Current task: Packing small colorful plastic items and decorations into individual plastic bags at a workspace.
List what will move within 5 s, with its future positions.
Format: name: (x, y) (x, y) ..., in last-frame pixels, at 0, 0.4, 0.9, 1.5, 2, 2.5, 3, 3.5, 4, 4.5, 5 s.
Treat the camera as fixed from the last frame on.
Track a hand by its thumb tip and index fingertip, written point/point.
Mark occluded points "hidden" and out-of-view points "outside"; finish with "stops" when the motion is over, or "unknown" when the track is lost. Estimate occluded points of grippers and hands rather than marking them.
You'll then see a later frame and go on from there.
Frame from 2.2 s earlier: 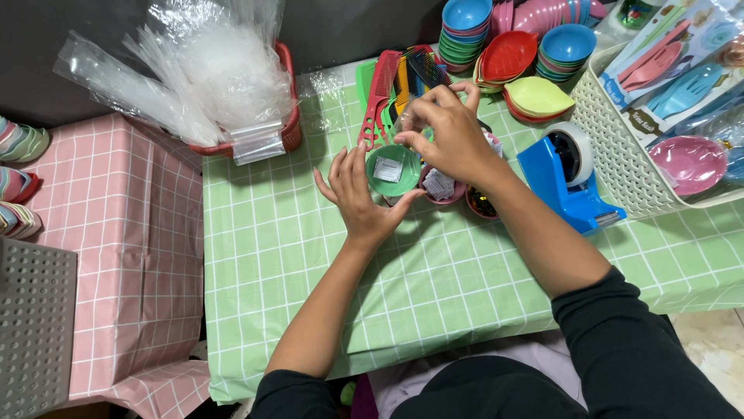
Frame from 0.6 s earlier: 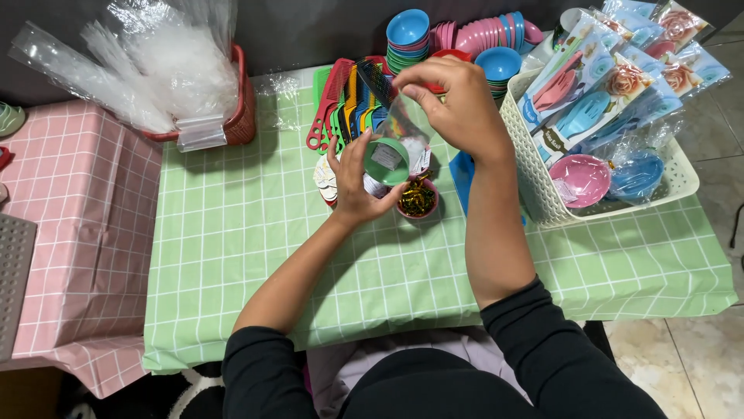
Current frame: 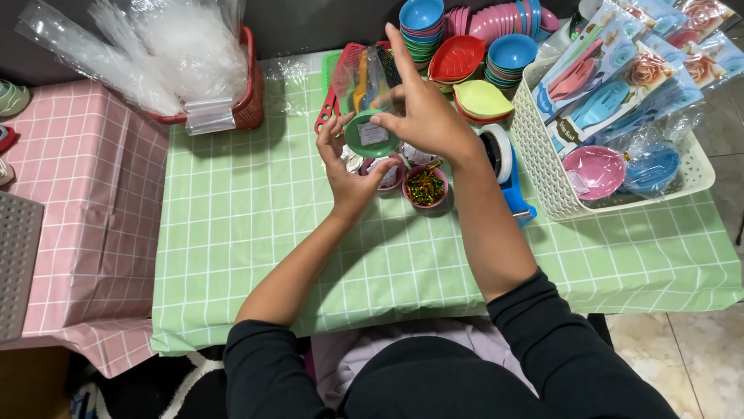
small green bowl in a clear plastic bag: (372, 134) (375, 142) (385, 159) (385, 165) (382, 174) (381, 182) (379, 188) (383, 185) stops
left hand: (393, 156)/(336, 117) (362, 138)/(363, 116) (380, 143)/(376, 126) (385, 147)/(382, 137) (388, 149)/(379, 135) (388, 150)/(386, 148) (379, 145)/(368, 130) (384, 148)/(377, 135) (382, 148)/(384, 145) (373, 142)/(378, 140) (379, 143)/(378, 139)
right hand: (372, 122)/(390, 27) (373, 134)/(375, 50) (391, 129)/(386, 120) (395, 134)/(385, 132) (396, 137)/(385, 139) (395, 142)/(384, 141) (381, 158)/(383, 170) (393, 151)/(392, 157) (394, 149)/(393, 155) (385, 151)/(390, 162) (391, 147)/(394, 160)

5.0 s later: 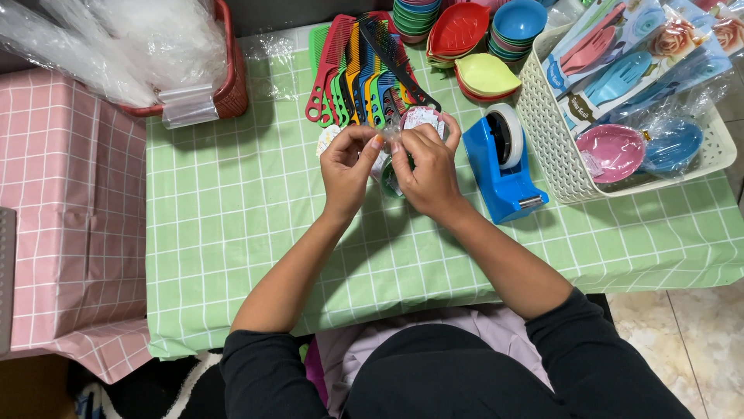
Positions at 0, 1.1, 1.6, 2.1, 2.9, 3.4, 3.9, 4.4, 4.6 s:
small green bowl in a clear plastic bag: (391, 179) (386, 182) (393, 179) (397, 182) (399, 196) (396, 201) (397, 201) (350, 168) (337, 155)
left hand: (381, 137)/(379, 132) (379, 139)/(377, 132) (380, 139)/(378, 133) (395, 150)/(394, 129) (393, 161)/(386, 181) (403, 175)/(411, 175) (405, 175)/(411, 179) (341, 134)/(352, 137) (319, 120)/(332, 125)
right hand: (394, 141)/(397, 155) (385, 153)/(392, 162) (379, 161)/(384, 160) (392, 143)/(371, 136) (387, 154)/(390, 163) (395, 151)/(398, 146) (396, 148)/(404, 139) (427, 111)/(433, 110) (421, 116)/(429, 115)

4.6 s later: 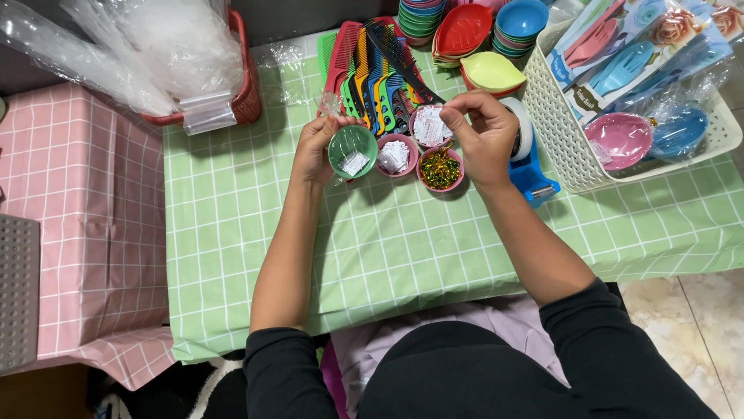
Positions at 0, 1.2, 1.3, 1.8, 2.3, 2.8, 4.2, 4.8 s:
small green bowl in a clear plastic bag: (352, 151) (390, 172) (394, 172) (402, 178) (407, 184) (408, 184) (403, 184) (398, 175)
gold twist tie: hidden hidden hidden (427, 143) (421, 147) (415, 148) (405, 164) (411, 156)
left hand: (335, 118)/(347, 123) (387, 135)/(398, 138) (392, 135)/(403, 138) (403, 144)/(412, 146) (410, 158)/(418, 158) (407, 152)/(417, 152) (409, 162)/(411, 129) (413, 158)/(402, 134)
right hand: (437, 107)/(445, 105) (428, 157)/(423, 153) (427, 153)/(423, 148) (438, 137)/(440, 133) (427, 144)/(432, 140) (427, 138)/(421, 148) (404, 162)/(419, 147) (409, 154)/(411, 150)

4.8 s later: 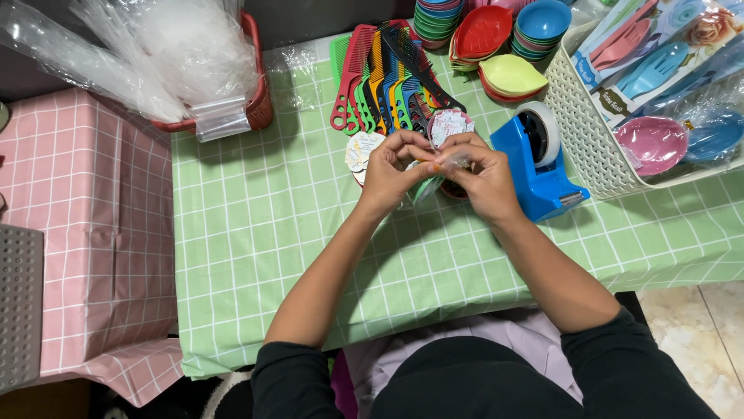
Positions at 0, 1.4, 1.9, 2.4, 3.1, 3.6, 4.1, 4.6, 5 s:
small green bowl in a clear plastic bag: (424, 187) (430, 171) (423, 180) (432, 186) (439, 186) (442, 193) (445, 188) (436, 179) (440, 183)
left hand: (441, 170)/(428, 144) (442, 169)/(449, 169) (442, 165)/(438, 154) (449, 166)/(440, 160) (445, 164)/(440, 160) (452, 179)/(450, 177) (449, 176)/(457, 171) (447, 165)/(449, 152) (444, 162)/(444, 154)
right hand: (436, 166)/(439, 161) (451, 152)/(461, 134) (444, 153)/(447, 146) (448, 150)/(451, 152) (449, 154)/(452, 146) (445, 160)/(451, 160) (447, 159)/(450, 159) (452, 149)/(449, 151) (456, 152)/(454, 146)

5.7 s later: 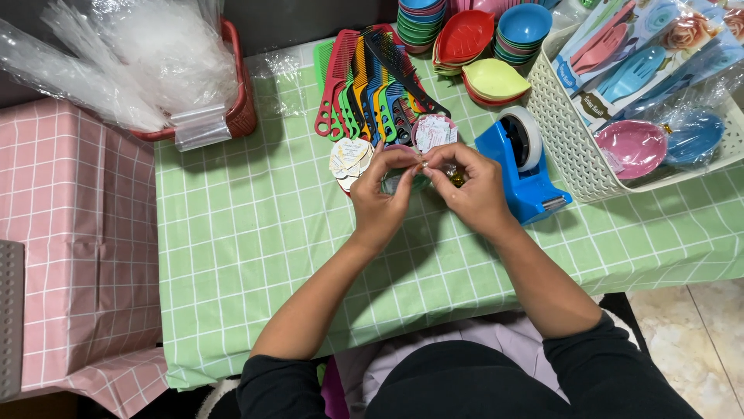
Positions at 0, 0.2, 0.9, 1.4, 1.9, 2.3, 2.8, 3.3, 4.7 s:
small green bowl in a clear plastic bag: (402, 182) (404, 182) (412, 158) (406, 170) (427, 207) (429, 202) (424, 200) (430, 201) (429, 203)
left hand: (417, 165)/(414, 159) (418, 166)/(417, 166) (430, 180)/(434, 173) (428, 174)/(418, 151) (436, 193)/(435, 191) (435, 180)/(436, 179) (422, 166)/(416, 158) (409, 160)/(404, 150) (401, 158)/(412, 144)
right hand: (423, 167)/(429, 167) (425, 170)/(433, 170) (438, 159)/(443, 144) (430, 162)/(435, 151) (422, 177)/(419, 177) (436, 164)/(452, 133) (416, 183)/(438, 126) (420, 173)/(432, 132) (423, 175)/(443, 129)

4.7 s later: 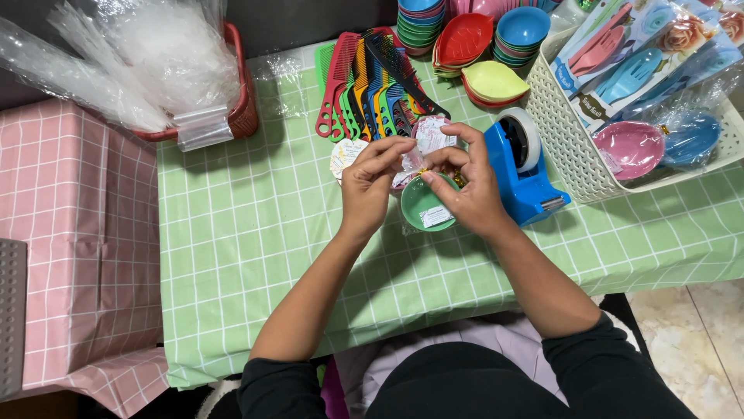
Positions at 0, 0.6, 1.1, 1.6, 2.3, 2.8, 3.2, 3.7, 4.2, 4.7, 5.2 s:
small green bowl in a clear plastic bag: (429, 203) (421, 212) (421, 215) (418, 216) (423, 205) (426, 202) (428, 196) (418, 208) (419, 194) (428, 216) (429, 220)
gold twist tie: (422, 171) (413, 184) (412, 188) (408, 186) (420, 172) (423, 168) (430, 163) (416, 176) hidden hidden hidden
left hand: (400, 158)/(411, 144) (411, 158)/(410, 159) (410, 160)/(409, 157) (407, 159)/(406, 155) (405, 156)/(395, 139) (403, 158)/(388, 149) (373, 147)/(360, 133) (400, 154)/(405, 151) (427, 170)/(429, 160) (442, 187)/(447, 184) (442, 189)/(449, 187)
right hand: (423, 174)/(443, 129) (414, 189)/(426, 135) (414, 191)/(420, 138) (409, 190)/(425, 143) (420, 175)/(443, 133) (424, 170)/(452, 129) (428, 168)/(456, 128) (416, 179)/(440, 138) (436, 163)/(439, 137) (431, 163)/(430, 166) (431, 165)/(430, 165)

